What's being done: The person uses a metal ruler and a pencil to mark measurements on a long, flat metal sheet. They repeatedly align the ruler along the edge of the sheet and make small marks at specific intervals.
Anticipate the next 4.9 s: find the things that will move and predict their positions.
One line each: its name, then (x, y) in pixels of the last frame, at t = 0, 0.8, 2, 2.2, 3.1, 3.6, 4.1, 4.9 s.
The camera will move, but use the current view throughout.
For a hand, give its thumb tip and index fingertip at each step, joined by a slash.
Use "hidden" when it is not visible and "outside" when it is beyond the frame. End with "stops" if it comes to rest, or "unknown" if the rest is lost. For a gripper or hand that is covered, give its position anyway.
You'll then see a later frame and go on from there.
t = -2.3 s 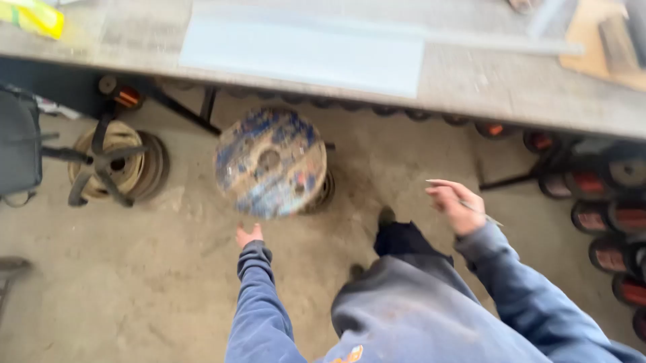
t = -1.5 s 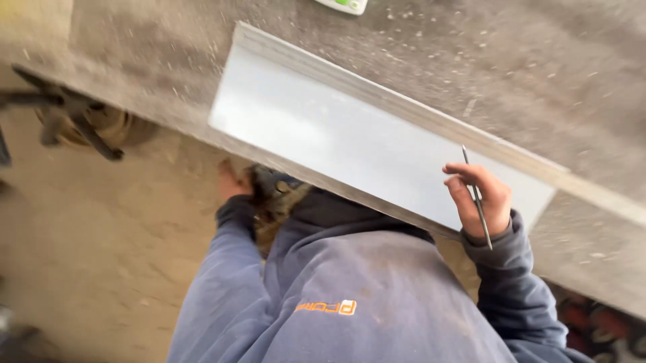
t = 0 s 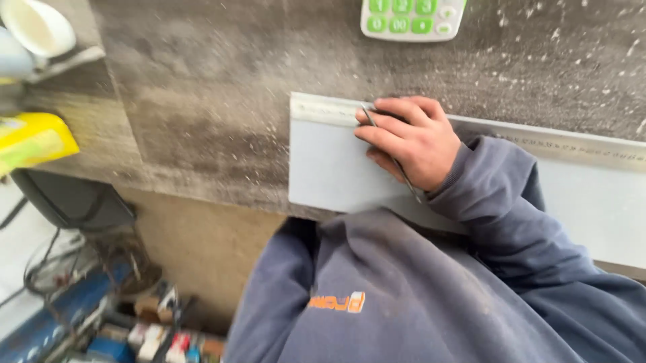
thin metal scriber: (392, 155) (379, 159) outside (484, 86) (463, 127) (447, 119) (424, 123) (419, 126)
long steel ruler: (495, 138) (473, 132) (478, 129) (423, 131) (394, 138) (383, 140) (376, 141) (374, 143)
left hand: (287, 192)/(290, 191) (340, 187)/(349, 160) (353, 204)/(357, 143) (357, 201)/(359, 142) (355, 191)/(364, 145) (349, 187)/(361, 143) (348, 169)/(358, 140) (345, 163)/(353, 141)
right hand: (373, 154)/(359, 135) (367, 157)/(349, 137) outside/(632, 138) (475, 105)/(472, 95) (403, 118)/(393, 116) (376, 110)/(393, 111) (370, 120)/(383, 122) (372, 120)/(384, 124)

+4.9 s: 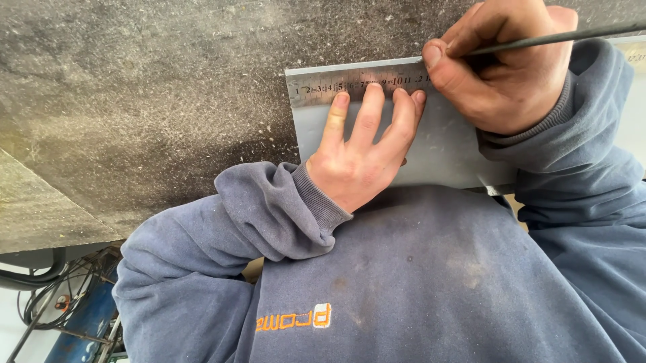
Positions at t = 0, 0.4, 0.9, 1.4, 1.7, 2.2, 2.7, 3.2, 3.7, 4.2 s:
thin metal scriber: (540, 40) (541, 43) (537, 37) (536, 41) (531, 43) (525, 39) (540, 30) (542, 50) (629, 105) (598, 48)
long steel ruler: (408, 79) (409, 78) (407, 77) (407, 78) (407, 75) (405, 73) (412, 74) (475, 69) (473, 72) (433, 75)
left hand: (396, 125)/(409, 88) (396, 121)/(409, 89) (393, 122)/(408, 89) (393, 124)/(407, 90) (392, 122)/(406, 86) (391, 121)/(406, 86) (392, 131)/(407, 88) (396, 153)/(425, 85) (394, 156)/(423, 87) (410, 159)/(435, 91)
right hand: (440, 46)/(466, 49) (440, 48)/(465, 50) (441, 48)/(456, 54) (448, 49)/(465, 53) (440, 51)/(460, 57) (445, 55)/(451, 57) (453, 50)/(471, 51) outside (607, 38)/outside (486, 47)/(480, 46)

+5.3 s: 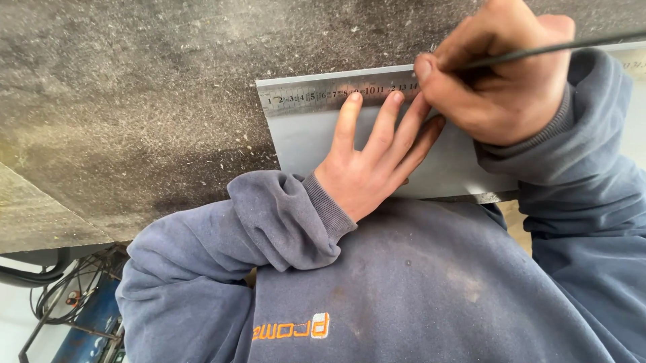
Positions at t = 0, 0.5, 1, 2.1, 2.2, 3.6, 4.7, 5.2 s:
thin metal scriber: (535, 51) (520, 46) (514, 49) (503, 53) (502, 55) (497, 52) (512, 48) (525, 43)
long steel ruler: (403, 85) (404, 83) (401, 84) (400, 83) (400, 83) (400, 80) (401, 82) (429, 73)
left hand: (405, 153)/(427, 116) (404, 154)/(423, 116) (403, 153)/(421, 115) (402, 152)/(419, 116) (402, 151)/(420, 114) (402, 149)/(418, 112) (403, 153)/(422, 115) (407, 168)/(441, 108)
right hand: (433, 64)/(457, 65) (429, 53)/(451, 59) (425, 54)/(448, 58) (422, 55)/(441, 64) (420, 56)/(439, 62) (429, 58)/(444, 65) (428, 59)/(443, 63) (467, 37)/(488, 26)

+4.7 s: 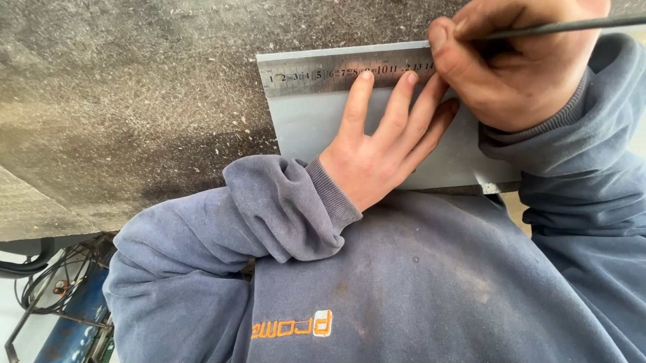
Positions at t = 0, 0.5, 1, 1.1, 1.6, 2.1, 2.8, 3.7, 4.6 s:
thin metal scriber: (545, 28) (568, 21) (590, 31) (607, 34) outside (638, 17) (614, 23) (582, 4) (577, 11)
long steel ruler: (418, 65) (448, 55) (485, 52) (488, 49) (482, 54) (442, 58) (431, 61) (428, 50) (430, 52)
left hand: (415, 141)/(438, 100) (418, 156)/(461, 94) (419, 158)/(468, 92) (419, 159)/(468, 92) (425, 161)/(473, 95) (441, 137)/(473, 94) (443, 136)/(470, 93) (439, 125)/(463, 80) (439, 126)/(463, 81)
right hand: (450, 38)/(467, 43) (503, 13)/(527, 0) outside outside outside (478, 8)/(527, 8) (462, 15)/(512, 16) (452, 13)/(502, 11) (460, 10)/(508, 8)

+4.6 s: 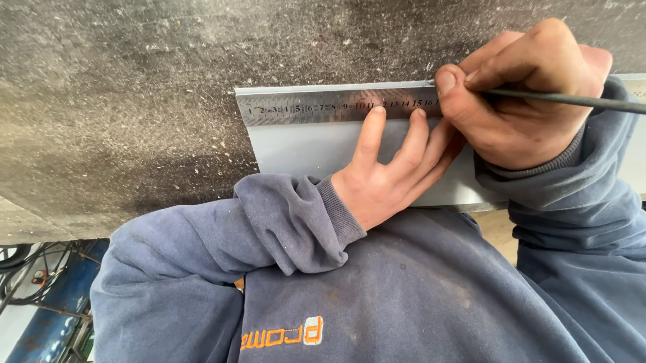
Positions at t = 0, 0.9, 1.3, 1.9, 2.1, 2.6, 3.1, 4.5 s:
thin metal scriber: (545, 98) (541, 106) (573, 112) (551, 93) (539, 91) (555, 92) (570, 100) (638, 64)
long steel ruler: (419, 101) (417, 103) (420, 104) (423, 95) (423, 94) (423, 98) (465, 97) (444, 96)
left hand: (423, 167)/(446, 131) (422, 168)/(447, 132) (427, 178)/(455, 141) (425, 172)/(447, 133) (424, 168)/(443, 126) (424, 167)/(445, 127) (422, 165)/(452, 127) (422, 163)/(463, 125)
right hand: (449, 78)/(490, 83) (443, 84)/(483, 90) (451, 79)/(487, 93) (448, 81)/(486, 86) (452, 76)/(493, 82) (446, 70)/(490, 77) (504, 76)/(546, 49) (478, 73)/(521, 69)

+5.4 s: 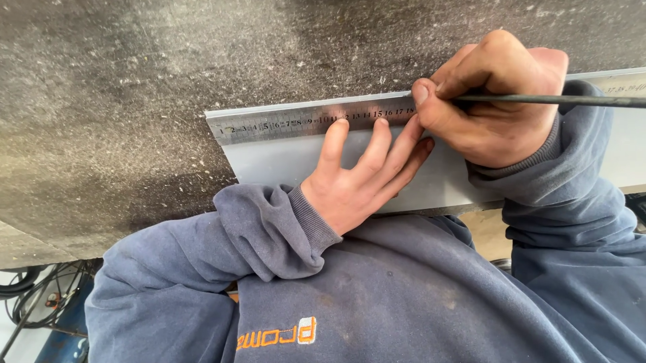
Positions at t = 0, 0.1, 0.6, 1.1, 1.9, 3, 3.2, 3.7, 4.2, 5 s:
thin metal scriber: (535, 99) (527, 100) (522, 99) (518, 88) (459, 64) (565, 63) (601, 60) (585, 72) (597, 66) (582, 89)
long steel ruler: (400, 109) (402, 109) (400, 107) (400, 103) (411, 109) (445, 97) (437, 99) (425, 99) (431, 100) (428, 104)
left hand: (391, 171)/(415, 136) (391, 170)/(415, 135) (390, 171)/(416, 134) (388, 169)/(414, 134) (392, 178)/(425, 137) (414, 181)/(456, 133) (418, 176)/(458, 130) (421, 169)/(455, 132) (416, 179)/(457, 132) (412, 188)/(461, 142)
right hand: (413, 85)/(455, 91) (416, 86)/(456, 90) (414, 83)/(454, 89) (421, 82)/(454, 85) (422, 58)/(428, 24) (510, 36)/outside (496, 43)/(485, 18) (450, 69)/(494, 68) (475, 63)/(505, 61) (470, 82)/(503, 77)

